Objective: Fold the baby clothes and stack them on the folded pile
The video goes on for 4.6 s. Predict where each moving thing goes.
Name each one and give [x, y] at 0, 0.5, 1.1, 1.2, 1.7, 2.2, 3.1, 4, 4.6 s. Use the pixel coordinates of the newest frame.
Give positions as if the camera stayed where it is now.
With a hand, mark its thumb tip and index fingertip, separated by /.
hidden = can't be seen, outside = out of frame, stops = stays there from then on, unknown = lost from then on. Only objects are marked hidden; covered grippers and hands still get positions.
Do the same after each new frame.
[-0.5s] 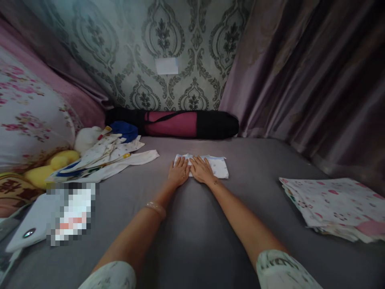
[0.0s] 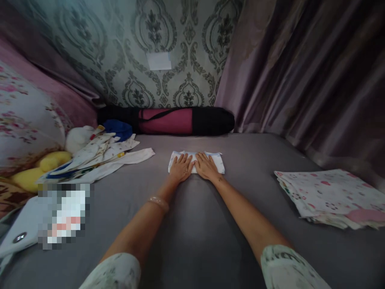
white baby garment with blue trim: [196, 163] [196, 163] [197, 163] [196, 164] [196, 163] [197, 158] [200, 190] [199, 186] [199, 186]
left hand: [194, 163]/[192, 156] [190, 160]/[189, 154] [182, 156]/[186, 155] [179, 155]/[183, 153] [177, 156]/[179, 153] [177, 151]/[179, 148] [163, 205]/[179, 197] [197, 185]/[196, 174] [197, 185]/[190, 173]
right hand: [196, 161]/[196, 154] [203, 159]/[203, 152] [213, 157]/[207, 154] [215, 156]/[209, 152] [215, 157]/[213, 155] [222, 152]/[219, 150] [239, 203]/[221, 198] [199, 186]/[197, 174] [201, 184]/[206, 173]

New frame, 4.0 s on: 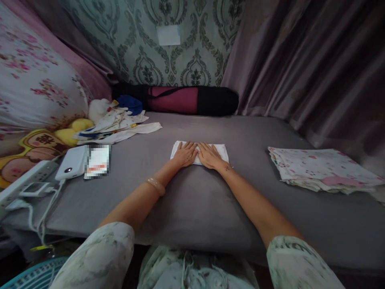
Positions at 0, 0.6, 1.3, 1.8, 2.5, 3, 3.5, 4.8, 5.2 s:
left hand: [197, 151]/[197, 144] [197, 152]/[192, 143] [192, 152]/[188, 143] [189, 151]/[186, 143] [181, 150]/[184, 144] [179, 151]/[183, 144] [176, 149]/[181, 141] [171, 142]/[175, 139] [174, 142]/[177, 139]
right hand: [199, 152]/[198, 144] [200, 151]/[206, 144] [209, 151]/[213, 144] [212, 151]/[215, 143] [206, 151]/[207, 142] [200, 152]/[201, 145] [191, 150]/[192, 143] [173, 149]/[175, 142] [182, 146]/[183, 139]

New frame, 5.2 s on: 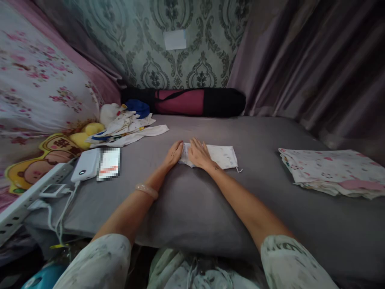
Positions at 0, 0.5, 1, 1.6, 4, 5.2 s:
white baby garment with blue trim: [208, 156] [207, 155] [208, 155] [208, 155] [270, 153] outside
left hand: [182, 143]/[184, 141] [202, 152]/[203, 146] [202, 152]/[203, 147] [204, 153]/[204, 147] [245, 144]/[239, 143] [341, 160]/[328, 160]
right hand: [190, 148]/[190, 141] [205, 152]/[203, 145] [206, 151]/[205, 145] [210, 152]/[211, 146] [296, 152]/[294, 156] outside

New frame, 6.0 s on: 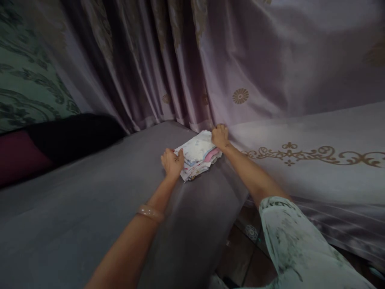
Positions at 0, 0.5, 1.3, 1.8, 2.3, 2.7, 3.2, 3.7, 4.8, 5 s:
white baby garment with blue trim: [197, 149] [190, 151] [183, 158] [162, 172] stops
cream printed long-sleeve baby shirt: hidden hidden outside outside outside outside outside outside outside [19, 241]
left hand: [182, 150]/[176, 152] [194, 159]/[192, 151] [136, 193]/[128, 181] [63, 234]/[58, 222] [66, 233]/[59, 224] outside unknown
right hand: [213, 133]/[212, 131] [202, 137]/[202, 136] [189, 144]/[189, 140] unknown

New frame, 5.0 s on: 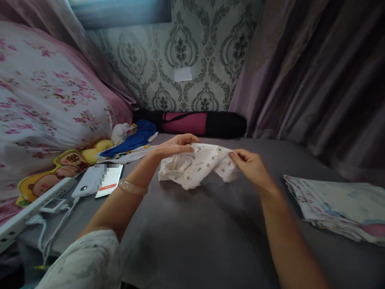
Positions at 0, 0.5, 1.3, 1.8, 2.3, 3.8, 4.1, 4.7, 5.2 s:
cream printed long-sleeve baby shirt: [196, 165] [213, 182] [210, 180] [208, 181] [209, 182] [205, 180] [204, 167] [210, 148] [212, 141]
left hand: [195, 151]/[201, 144] [216, 165]/[215, 168] [204, 158]/[206, 161] [183, 173]/[184, 170] [179, 175]/[181, 174] [183, 164]/[181, 166] [180, 148]/[178, 148] [185, 114]/[184, 115] [184, 112]/[184, 111]
right hand: [229, 154]/[226, 156] [241, 180]/[245, 185] [221, 166]/[220, 169] [221, 168]/[221, 170] [221, 169]/[222, 171] [225, 175]/[226, 175] [230, 157]/[233, 158] [243, 119]/[242, 124] [240, 116]/[240, 119]

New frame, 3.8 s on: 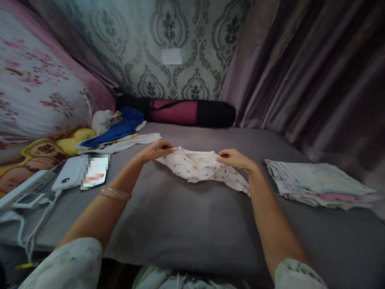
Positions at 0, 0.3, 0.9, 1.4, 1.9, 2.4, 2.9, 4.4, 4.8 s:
cream printed long-sleeve baby shirt: [197, 166] [195, 155] [202, 136] [203, 129] [206, 129] [199, 151] [198, 177] [194, 160] [195, 156]
left hand: [176, 151]/[174, 153] [173, 134]/[171, 135] [178, 99]/[176, 99] [176, 96]/[176, 97] [181, 101]/[181, 101] [171, 109]/[172, 110] [182, 146]/[182, 147] [190, 144]/[187, 138] [195, 144]/[193, 138]
right hand: [216, 160]/[217, 161] [222, 143]/[224, 144] [235, 106]/[233, 110] [232, 103]/[231, 106] [233, 107]/[232, 109] [238, 117]/[237, 120] [217, 149]/[216, 152] [201, 143]/[203, 139] [232, 151]/[233, 151]

